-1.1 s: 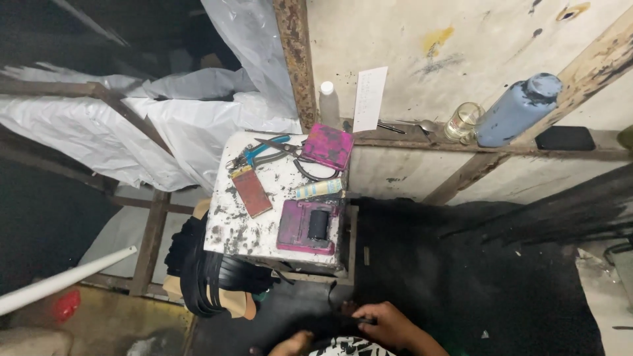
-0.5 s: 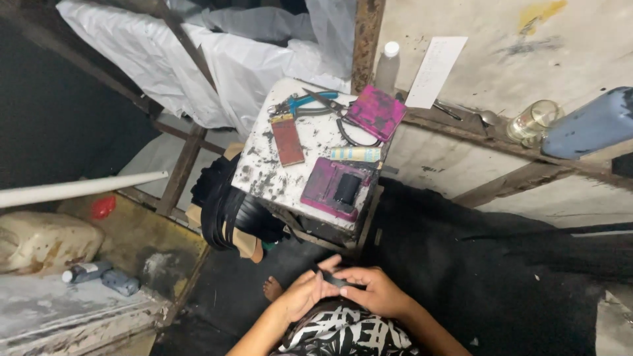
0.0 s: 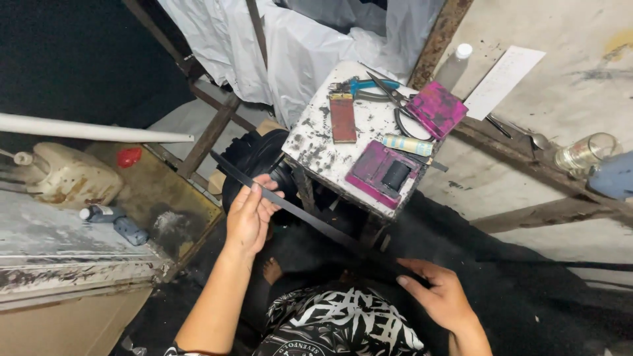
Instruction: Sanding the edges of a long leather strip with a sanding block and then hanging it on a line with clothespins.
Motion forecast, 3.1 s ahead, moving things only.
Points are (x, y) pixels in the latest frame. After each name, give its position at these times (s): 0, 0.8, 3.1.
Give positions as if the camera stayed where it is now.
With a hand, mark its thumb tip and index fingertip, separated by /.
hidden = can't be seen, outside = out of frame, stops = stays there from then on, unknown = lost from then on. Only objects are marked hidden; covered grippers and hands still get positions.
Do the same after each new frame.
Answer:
long black leather strip: (331, 232) (320, 213) (287, 129)
left hand: (255, 187)/(268, 178) (213, 150)/(216, 138) (185, 233)/(210, 221)
right hand: (402, 279)/(400, 264) (423, 286)/(426, 280) (384, 40)/(383, 33)

